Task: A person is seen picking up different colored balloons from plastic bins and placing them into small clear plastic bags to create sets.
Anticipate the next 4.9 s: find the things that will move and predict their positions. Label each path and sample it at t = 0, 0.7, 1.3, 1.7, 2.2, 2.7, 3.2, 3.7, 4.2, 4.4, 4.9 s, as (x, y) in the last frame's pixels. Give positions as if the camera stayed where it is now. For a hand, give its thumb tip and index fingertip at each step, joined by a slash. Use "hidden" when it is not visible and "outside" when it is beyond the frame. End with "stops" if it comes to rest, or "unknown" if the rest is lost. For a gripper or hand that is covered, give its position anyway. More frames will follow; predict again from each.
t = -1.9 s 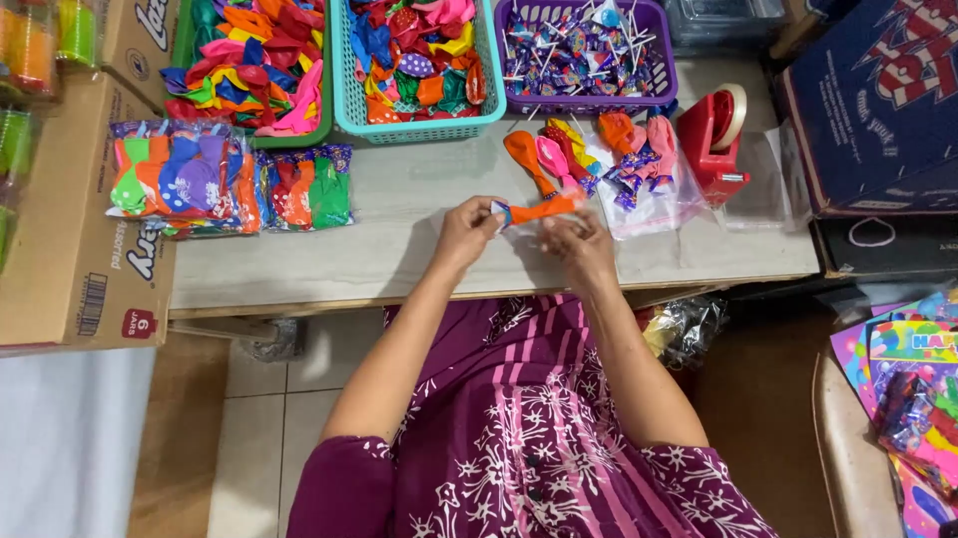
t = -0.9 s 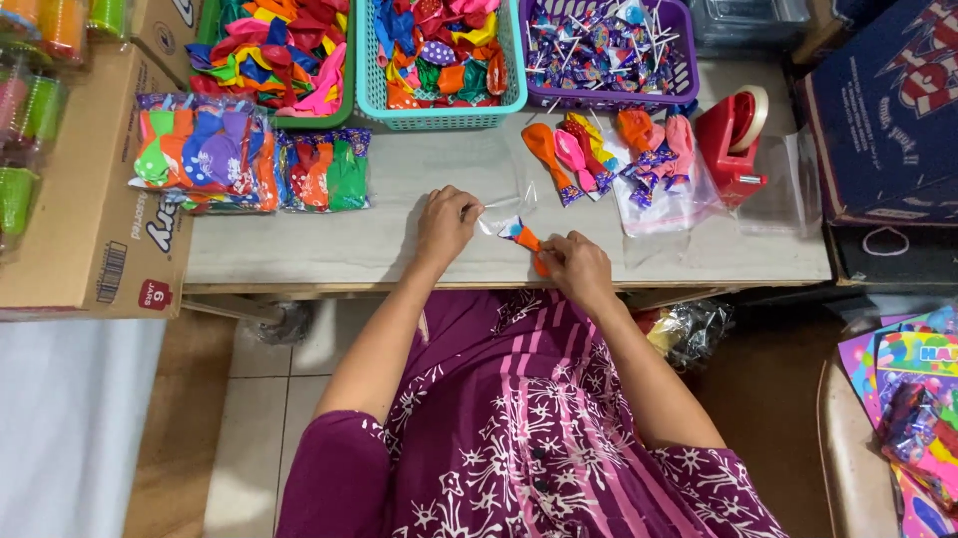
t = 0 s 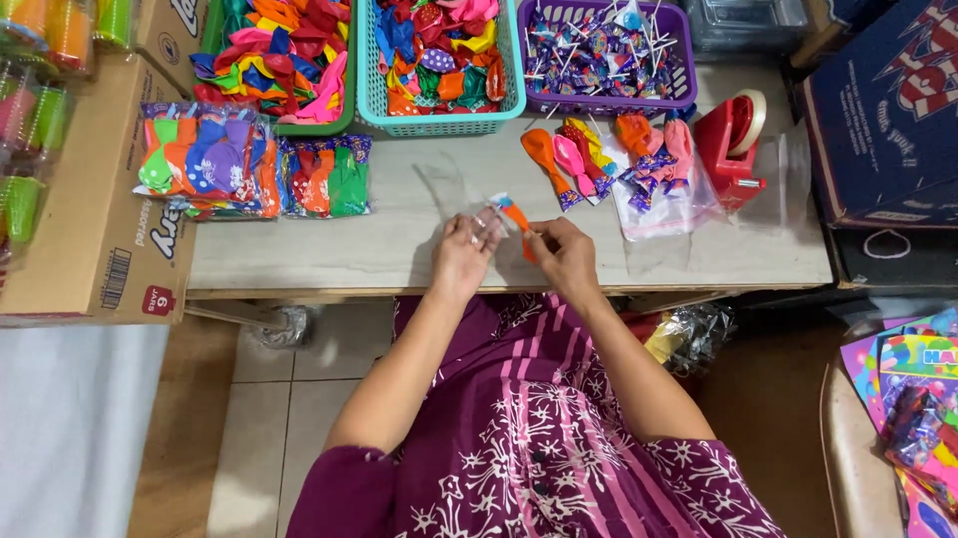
orange patterned balloon on a lollipop: (519, 223) (534, 194) (528, 157) (517, 200) (531, 215) (552, 234) (547, 238) (566, 240) (542, 236) (543, 238) (573, 239)
small clear plastic bag: (457, 200) (465, 178) (467, 175) (472, 190) (480, 209) (500, 205) (508, 203) (515, 202) (523, 201) stops
left hand: (466, 217)/(465, 219) (466, 196)/(466, 199) (444, 211)/(425, 191) (449, 202)/(445, 195) (467, 219)/(478, 209) (510, 229)/(501, 205) (496, 205)/(494, 207) (509, 228)/(503, 204) (499, 208)/(498, 211) (508, 213)/(502, 210) (504, 220)/(506, 224)
right hand: (527, 235)/(528, 230) (540, 190)/(538, 197) (528, 167)/(529, 169) (524, 205)/(526, 202) (549, 225)/(548, 222) (561, 246)/(564, 243) (553, 255)/(558, 250) (573, 260)/(576, 255) (550, 253)/(552, 249) (550, 255)/(553, 252) (576, 257)/(578, 252)

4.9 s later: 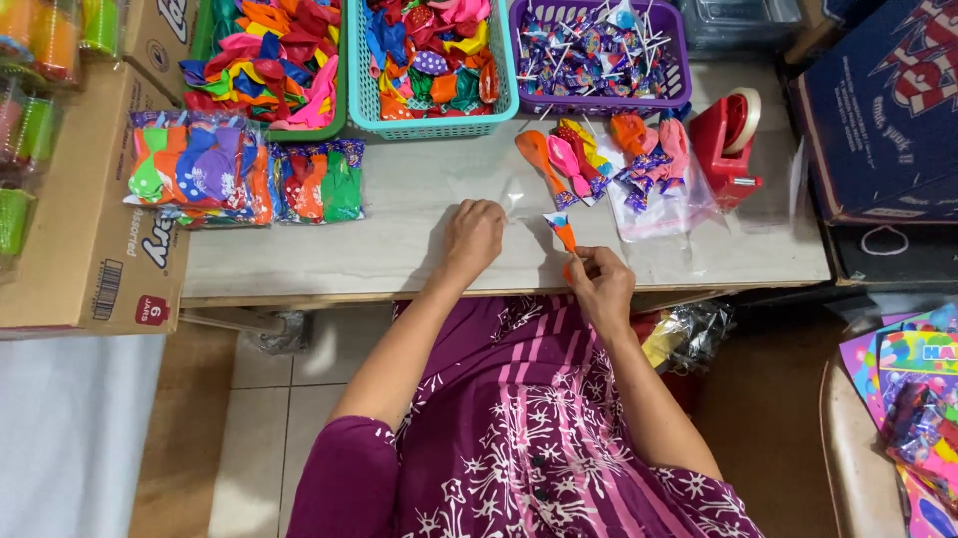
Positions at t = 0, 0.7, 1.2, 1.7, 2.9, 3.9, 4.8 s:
orange patterned balloon on a lollipop: (567, 241) (543, 245) (548, 245) (548, 240) (505, 230) (550, 234) (530, 233)
small clear plastic bag: (518, 197) (520, 203) (517, 202) (516, 208) (452, 203) (477, 197) (489, 181)
left hand: (498, 222)/(501, 226) (497, 222)/(498, 222) (488, 217)/(491, 215) (508, 229)/(501, 212) (416, 210)/(428, 187) (491, 218)/(499, 194) (492, 191)/(495, 195)
right hand: (571, 258)/(573, 253) (553, 264)/(554, 259) (558, 266)/(561, 262) (556, 258)/(558, 255) (520, 248)/(518, 241) (552, 251)/(555, 244) (542, 253)/(542, 247)

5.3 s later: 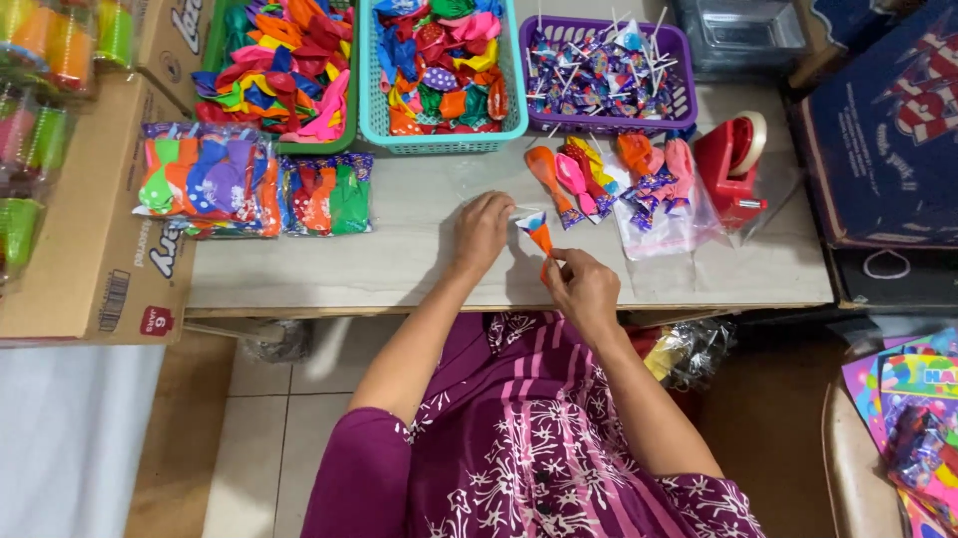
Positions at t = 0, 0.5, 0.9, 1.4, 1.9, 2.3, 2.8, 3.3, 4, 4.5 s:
orange patterned balloon on a lollipop: (542, 241) (515, 225) (501, 188) (490, 197) (483, 196) (485, 193) (484, 199) (491, 205) stops
small clear plastic bag: (524, 197) (512, 187) (512, 180) (500, 183) (500, 186) (508, 188) (511, 191) stops
left hand: (511, 206)/(512, 206) (519, 207)/(518, 205) (527, 213)/(531, 212) (479, 187)/(474, 177) (493, 197)/(488, 189) (508, 193)/(510, 193) (496, 197)/(484, 199) (474, 205)/(467, 203) (507, 214)/(507, 211) (498, 193)/(502, 209)
right hand: (553, 261)/(552, 255) (521, 224)/(522, 214) (515, 217)/(511, 206) (508, 220)/(508, 209) (504, 215)/(503, 206) (504, 216)/(505, 203) (532, 241)/(524, 221) (510, 240)/(511, 230) (530, 243)/(530, 219) (535, 231)/(536, 230)

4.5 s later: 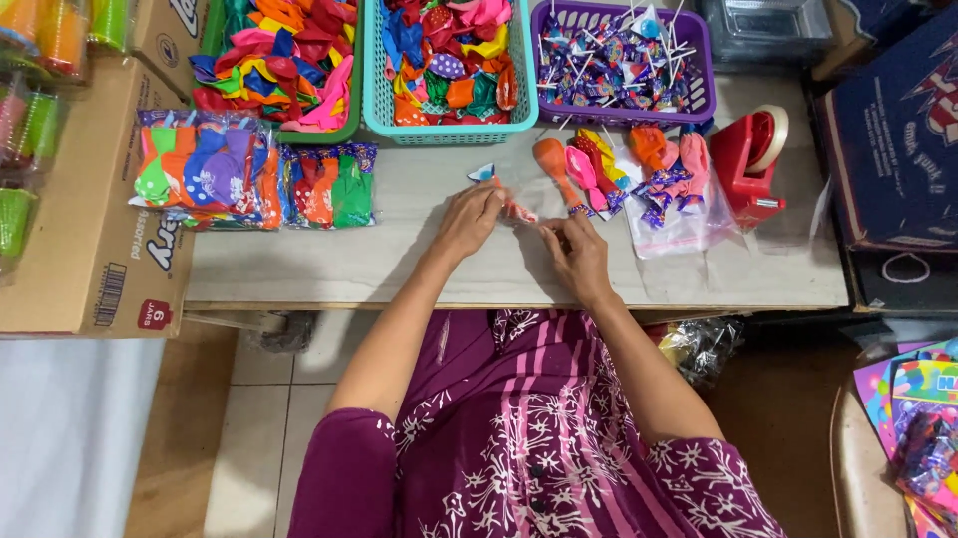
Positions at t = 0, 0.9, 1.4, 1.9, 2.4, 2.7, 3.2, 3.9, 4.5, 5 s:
orange patterned balloon on a lollipop: (504, 199) (499, 209) (496, 206) (491, 200) stops
small clear plastic bag: (527, 185) (528, 206) (526, 210) (523, 203) (519, 204) (521, 204) (522, 203) (528, 205) (540, 199) (534, 199)
plain orange balloon on a lollipop: (557, 170) (557, 170) (557, 170) (557, 170) (559, 172) (636, 163) (649, 167) (630, 175) (634, 179) (637, 184)
left hand: (505, 189)/(509, 206) (505, 222)/(507, 212) (504, 225)/(511, 211) (511, 231)/(510, 215) (518, 219)/(531, 207) (523, 222)/(531, 211) (527, 225)/(535, 216) (533, 237)/(540, 226) (530, 237)/(540, 226) (532, 244)/(537, 227)
right hand: (543, 228)/(543, 228) (520, 265)/(520, 263) (525, 257)/(518, 254) (558, 249)/(548, 248) (573, 214)/(584, 202) (628, 204)/(645, 205) (650, 198)/(655, 199) (624, 225)/(626, 215) (643, 214)/(633, 200) (626, 226)/(610, 214)

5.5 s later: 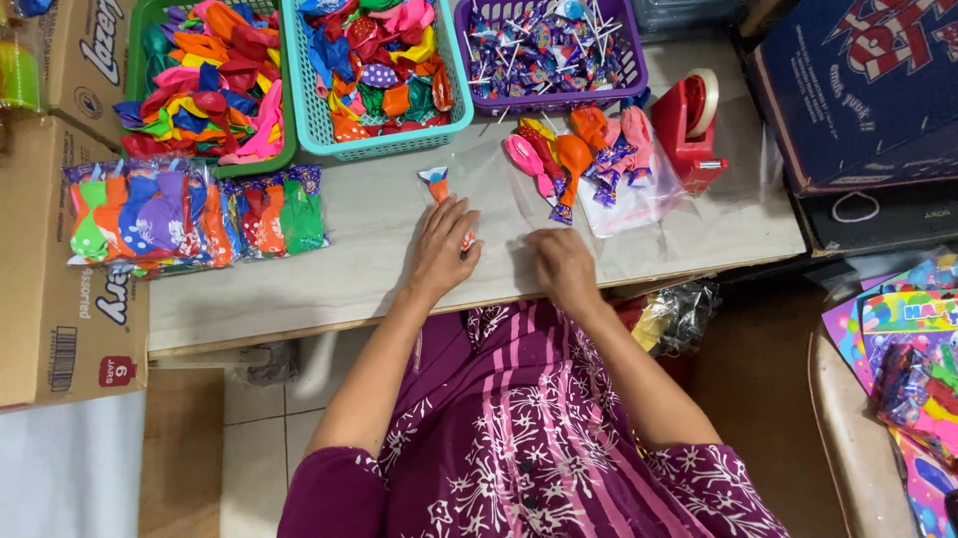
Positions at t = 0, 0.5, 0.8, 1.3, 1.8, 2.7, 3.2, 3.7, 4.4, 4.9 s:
orange patterned balloon on a lollipop: (445, 202) (448, 209) (447, 205) (452, 209) (457, 226) stops
dark green balloon: (421, 102) (421, 102) (421, 102) (421, 102) (421, 102) (421, 102) (421, 102) (421, 102) (417, 94) (456, 105)
purple-wrapped lollipop: hidden hidden hidden hidden hidden hidden hidden (523, 61) (484, 75) (495, 103)
left hand: (481, 243)/(477, 215) (435, 221)/(440, 193) (429, 205)/(438, 186) (452, 209)/(462, 195) (459, 177)/(474, 161) (488, 157)/(505, 147) (446, 94)/(459, 85) (368, 72)/(377, 56) (405, 82)/(398, 76) (451, 80)/(455, 73)
right hand: (538, 249)/(525, 245) (470, 237)/(469, 224) (459, 229)/(462, 220) (463, 241)/(465, 225) (563, 187)/(554, 178) (545, 154)/(551, 147) (514, 81)/(515, 75) (524, 29)/(535, 42) (485, 69)/(477, 58) (503, 107)/(485, 97)

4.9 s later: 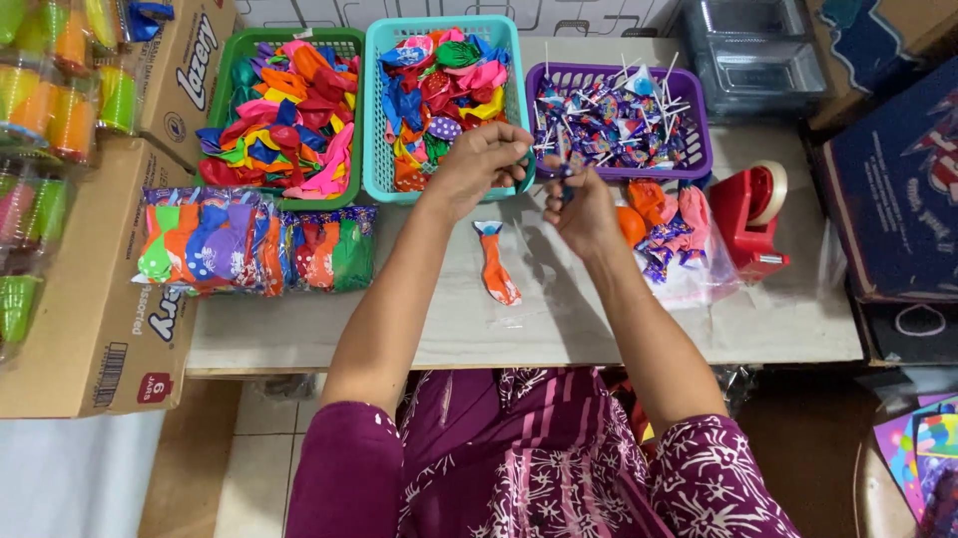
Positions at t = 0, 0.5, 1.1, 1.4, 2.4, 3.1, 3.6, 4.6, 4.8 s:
dark green balloon: (522, 169) (552, 202) (546, 232) (502, 225) (487, 209) (508, 208) (535, 186) (563, 213) (560, 203)
purple-wrapped lollipop: (561, 170) (607, 187) (589, 212) (566, 212) (538, 264) (546, 246) (552, 247) (558, 270) (561, 263)
left hand: (524, 148)/(528, 141) (517, 217)/(512, 209) (541, 248)/(544, 252) (508, 218)/(522, 214) (513, 209)/(509, 201) (548, 228)/(535, 216) (556, 235)/(528, 208) (547, 263)/(551, 261) (555, 259)/(551, 236)
right hand: (569, 176)/(551, 163) (579, 176)/(590, 193) (556, 220)/(563, 216) (574, 223)/(564, 217) (545, 279)/(548, 262) (552, 259)/(557, 234) (551, 255)/(556, 230) (565, 257)/(567, 253) (572, 251)/(568, 252)

